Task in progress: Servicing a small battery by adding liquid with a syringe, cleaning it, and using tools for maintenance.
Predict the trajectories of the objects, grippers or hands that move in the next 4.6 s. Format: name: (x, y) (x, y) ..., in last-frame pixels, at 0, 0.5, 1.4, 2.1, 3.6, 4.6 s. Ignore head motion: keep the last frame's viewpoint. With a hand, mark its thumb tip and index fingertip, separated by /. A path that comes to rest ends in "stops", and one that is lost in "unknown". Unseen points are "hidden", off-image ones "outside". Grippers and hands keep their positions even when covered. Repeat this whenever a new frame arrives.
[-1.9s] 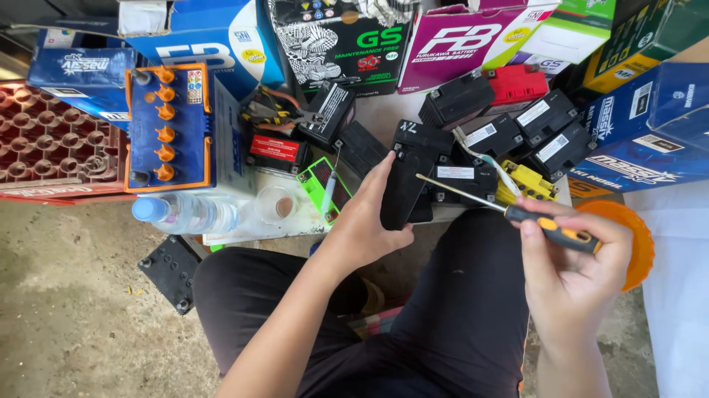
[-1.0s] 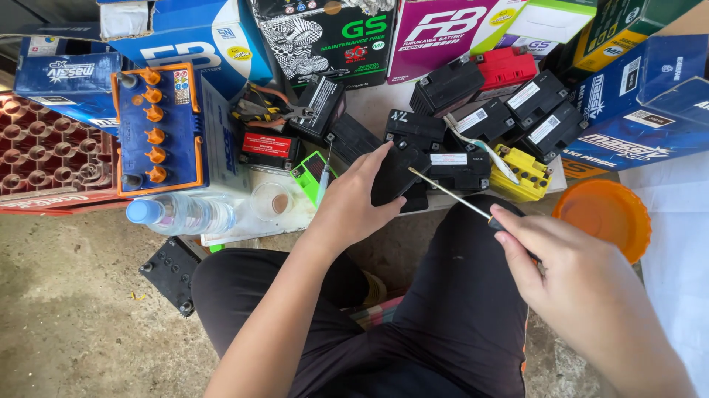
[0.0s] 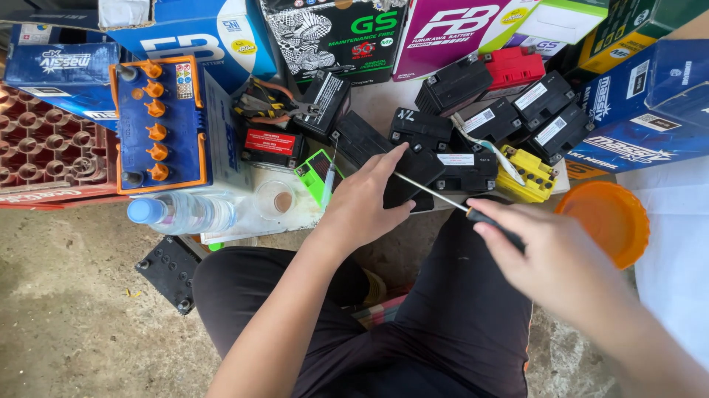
black and orange screwdriver: (468, 211) (506, 232) (507, 230) (499, 221) (496, 216) (505, 215)
right hand: (491, 240)/(478, 207) (520, 261)/(514, 228) (521, 257)/(509, 227) (524, 254)/(508, 229) (521, 250)/(507, 224) (529, 245)/(513, 216)

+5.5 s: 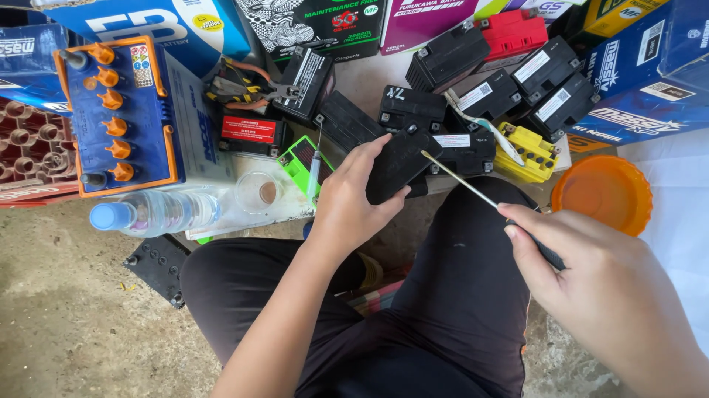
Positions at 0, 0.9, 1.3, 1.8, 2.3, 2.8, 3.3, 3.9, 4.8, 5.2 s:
black and orange screwdriver: (498, 208) (493, 169) (455, 119) (420, 118) stops
yellow and black cutting pliers: (238, 91) (238, 91) (238, 91) (242, 92) (248, 97) (229, 85) (421, 256) (442, 243) (456, 192) (456, 185)
left hand: (401, 194)/(387, 138) (406, 207)/(397, 139) (316, 135)/(309, 104) (232, 104)/(239, 84) (240, 111)/(238, 90) (218, 98)/(213, 61) (391, 275)/(384, 213) (418, 250)/(403, 202) (407, 200)/(383, 144) (404, 201)/(382, 146)
right hand: (522, 240)/(510, 214) (500, 199)/(501, 163) (471, 147)/(478, 107) (434, 137)/(431, 115) (434, 139)/(433, 119) (457, 137)/(460, 108) (420, 285)/(451, 223) (445, 261)/(454, 214) (474, 185)/(460, 163) (476, 179)/(458, 155)

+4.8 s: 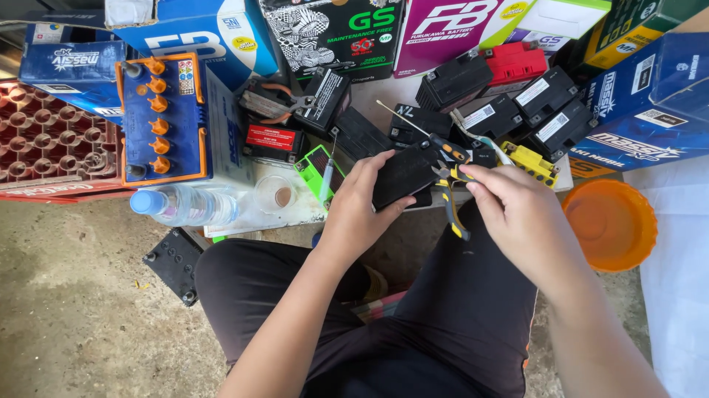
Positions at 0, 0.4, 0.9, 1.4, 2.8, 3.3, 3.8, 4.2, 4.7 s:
yellow and black cutting pliers: (455, 190) (453, 183) (449, 181) (456, 186) (452, 187) (445, 188) (436, 184) (428, 182) (463, 188)
left hand: (412, 202)/(392, 150) (409, 203)/(391, 151) (409, 203)/(392, 152) (415, 202)/(393, 150) (398, 202)/(398, 147) stops
right hand: (473, 188)/(461, 168) (475, 182)/(459, 161) (459, 177)/(456, 152) (453, 205)/(474, 170) (460, 198)/(452, 152) (455, 196)/(451, 153) (452, 200)/(447, 152) (441, 192)/(443, 148) (466, 212)/(479, 165)

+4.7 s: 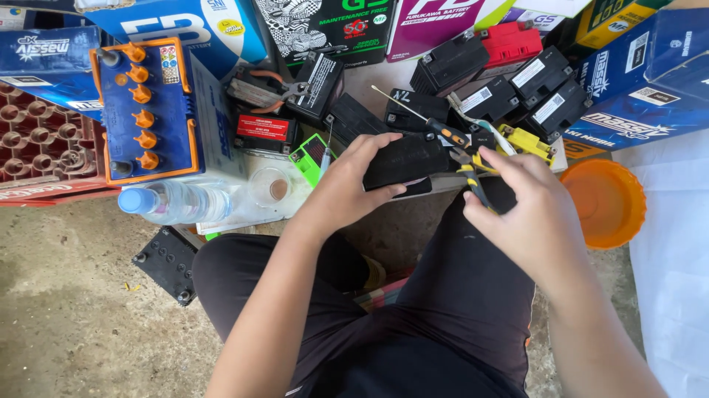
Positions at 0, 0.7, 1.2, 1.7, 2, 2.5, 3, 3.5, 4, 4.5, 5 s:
yellow and black cutting pliers: (475, 175) (460, 188) (448, 183) (416, 199) (409, 200) (482, 198) (471, 191) (464, 206) (463, 206) (470, 204) (485, 195)
left hand: (398, 193)/(398, 137) (401, 192)/(378, 117) (397, 195)/(380, 142) (401, 197)/(380, 148) (398, 201)/(380, 149) (406, 196)/(380, 144) (419, 187)/(401, 131) (414, 191)/(399, 139) (416, 195)/(404, 141) (416, 193)/(406, 140) (417, 193)/(399, 144)
right hand: (472, 199)/(484, 151) (455, 209)/(461, 165) (447, 199)/(450, 158) (420, 217)/(415, 173) (409, 222)/(407, 178) (479, 220)/(485, 181) (465, 211)/(470, 173) (463, 222)/(455, 190) (466, 221)/(463, 177) (471, 221)/(469, 176) (478, 200)/(480, 168)

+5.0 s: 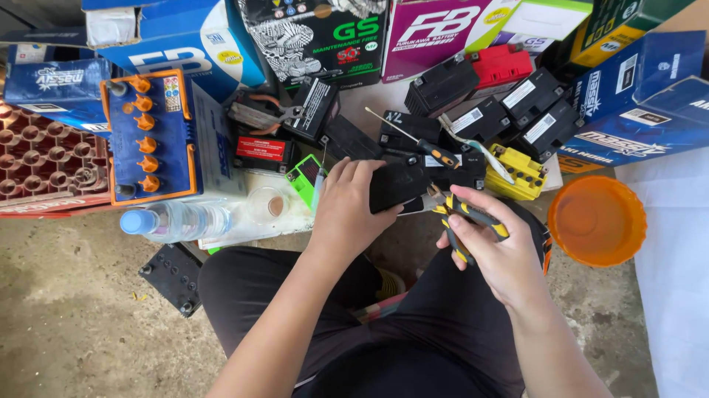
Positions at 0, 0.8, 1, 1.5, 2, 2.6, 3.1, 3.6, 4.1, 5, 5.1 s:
yellow and black cutting pliers: (461, 216) (443, 183) (440, 176) (438, 177) (431, 171) (429, 177) (429, 175) (428, 174) (426, 174) (428, 187) (429, 187)
right hand: (453, 221)/(456, 188) (438, 192)/(423, 172) (438, 182)/(420, 168) (435, 185)/(417, 169) (432, 179)/(409, 171) (429, 185)/(410, 174) (431, 183)/(411, 171) (429, 182)/(410, 172) (431, 183)/(412, 172) (427, 201)/(416, 177) (427, 201)/(416, 177)

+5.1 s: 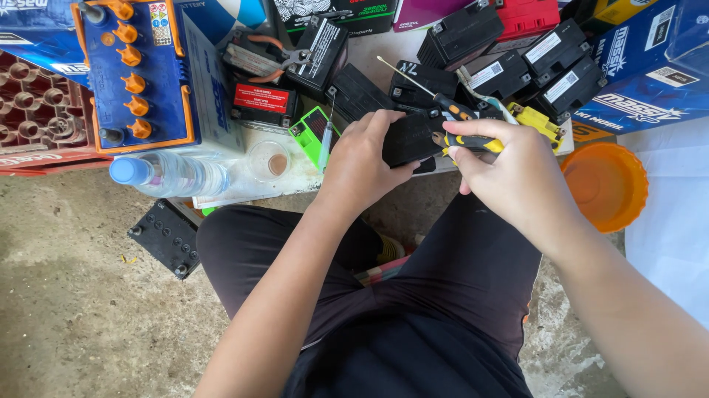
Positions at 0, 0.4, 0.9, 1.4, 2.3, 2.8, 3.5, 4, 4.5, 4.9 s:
yellow and black cutting pliers: (462, 143) (464, 146) (476, 139) (484, 145) (471, 132) (462, 129) (457, 131) (462, 140) (460, 139) (476, 152)
right hand: (459, 158)/(446, 131) (457, 160)/(445, 133) (470, 142)/(461, 116) (478, 154)/(467, 129) (469, 140)/(450, 125) (464, 139)/(446, 125) (460, 145)/(446, 130) (462, 153)/(447, 130) (453, 151)/(442, 125) (466, 161)/(460, 135)

